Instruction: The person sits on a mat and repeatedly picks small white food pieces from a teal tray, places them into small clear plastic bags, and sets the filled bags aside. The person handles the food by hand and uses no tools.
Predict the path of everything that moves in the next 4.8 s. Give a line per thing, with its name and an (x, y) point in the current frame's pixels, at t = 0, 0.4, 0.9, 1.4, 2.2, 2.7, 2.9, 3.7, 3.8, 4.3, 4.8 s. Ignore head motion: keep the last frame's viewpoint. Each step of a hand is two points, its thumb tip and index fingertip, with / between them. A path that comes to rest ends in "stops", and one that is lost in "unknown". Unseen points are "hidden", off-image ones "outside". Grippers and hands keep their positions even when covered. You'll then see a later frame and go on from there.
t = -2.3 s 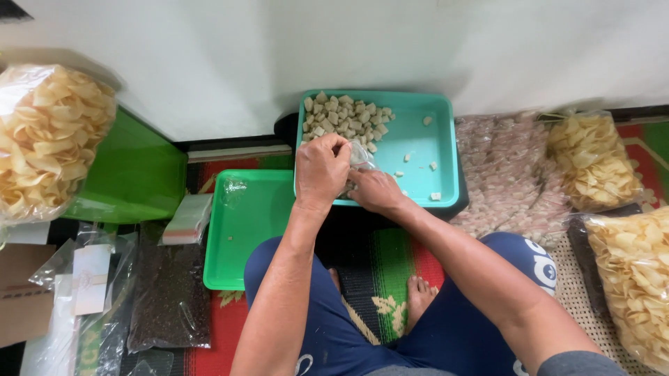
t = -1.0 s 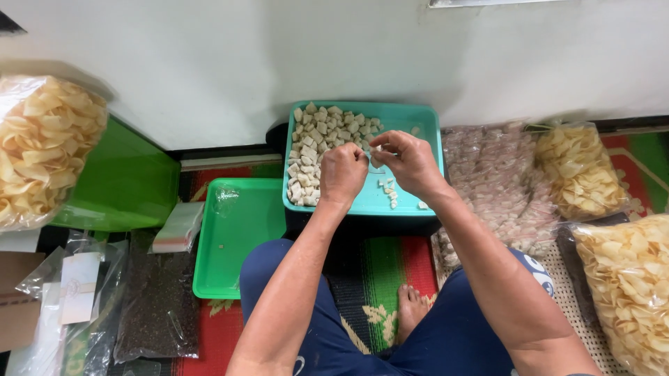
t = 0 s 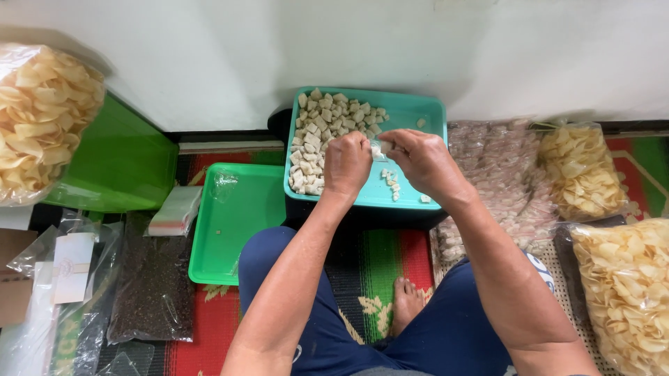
small clear plastic bag: (376, 154) (378, 154) (379, 155) (377, 157) (328, 137) (334, 136) (354, 140) (377, 149) stops
small white food pieces: hidden hidden hidden hidden hidden hidden (376, 156) (398, 142) (396, 140) (391, 138) (376, 139)
left hand: (364, 142)/(364, 150) (365, 144)/(365, 154) (367, 143)/(368, 151) (368, 140)/(368, 149) (306, 121)/(313, 123) (317, 120)/(322, 122) (338, 127)/(340, 131) (365, 131)/(363, 140) stops
right hand: (388, 151)/(383, 140) (383, 149)/(383, 138) (388, 151)/(377, 142) (386, 173)/(373, 161) (331, 187)/(348, 173) (357, 185)/(351, 183) (379, 165)/(374, 161) (393, 147)/(390, 135) (393, 146)/(391, 133) (389, 145)/(388, 132) (390, 146)/(376, 146)

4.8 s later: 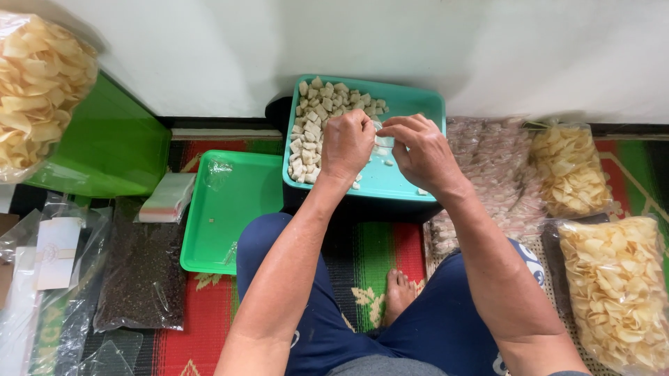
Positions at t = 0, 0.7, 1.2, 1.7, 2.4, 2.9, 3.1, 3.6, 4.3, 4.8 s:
small clear plastic bag: (379, 141) (358, 131) (359, 134) (363, 135) (363, 138) (374, 142) (374, 148) (373, 144) (363, 136) (362, 139)
left hand: (369, 123)/(367, 132) (346, 116)/(346, 122) (349, 118)/(348, 124) (350, 119)/(351, 124) (353, 122)/(353, 127) (363, 129)/(364, 135) (368, 130)/(366, 137) (365, 129)/(363, 136) (350, 120)/(351, 125) (349, 124)/(349, 129)
right hand: (393, 135)/(379, 134) (331, 182)/(347, 165) (351, 178)/(349, 174) (366, 180)/(366, 178) (375, 186)/(373, 187) (387, 127)/(387, 115) (373, 132)/(372, 125) (375, 138)/(374, 134) (359, 182)/(375, 172) (348, 182)/(351, 178)

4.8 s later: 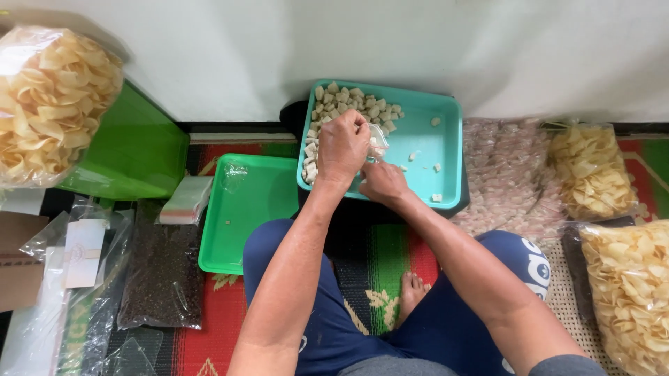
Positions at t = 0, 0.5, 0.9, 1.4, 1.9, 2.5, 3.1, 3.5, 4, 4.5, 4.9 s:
small clear plastic bag: (376, 141) (379, 146) (385, 149) (386, 150) (383, 151) (383, 147) (392, 139) (397, 132) (390, 141) (392, 141) (544, 165)
small white food pieces: hidden (401, 158) (408, 136) (402, 141) (392, 143) hidden hidden hidden hidden hidden hidden
left hand: (364, 126)/(363, 130) (369, 133)/(367, 135) (373, 135)/(373, 140) (374, 135)/(375, 141) (373, 135)/(374, 140) (376, 131)/(374, 136) (401, 138)/(390, 128) (404, 141)/(394, 126) (397, 121)/(394, 119) (395, 120)/(394, 118) (339, 139)/(336, 124)
right hand: (362, 184)/(364, 179) (398, 165)/(392, 160) (405, 144)/(397, 134) (398, 149)/(390, 138) (390, 149)/(385, 137) (390, 153)/(389, 149) (406, 127)/(406, 123) (408, 120)/(407, 112) (396, 128)/(397, 123) (406, 133)/(409, 131) (561, 168)/(563, 170)

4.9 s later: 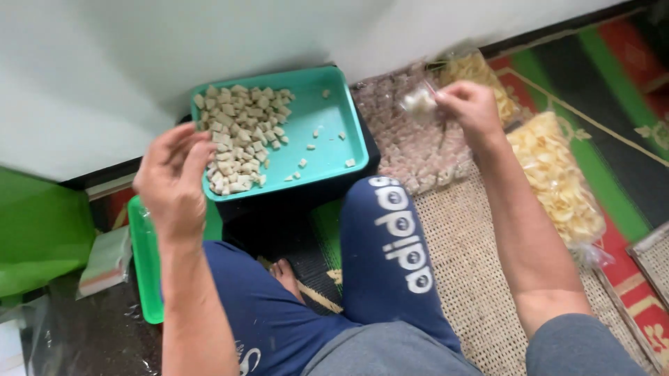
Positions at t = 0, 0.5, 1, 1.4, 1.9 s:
small clear plastic bag: (420, 102) (447, 199) (430, 183) hidden hidden
left hand: (206, 142)/(196, 128) (200, 189)/(191, 176) (204, 184)/(194, 170) (171, 189)/(169, 181) (238, 238)/(227, 230)
right hand: (433, 100)/(436, 101) (453, 195)/(452, 196) (430, 191)/(430, 180) (431, 159)/(434, 152) (306, 161)/(297, 151)

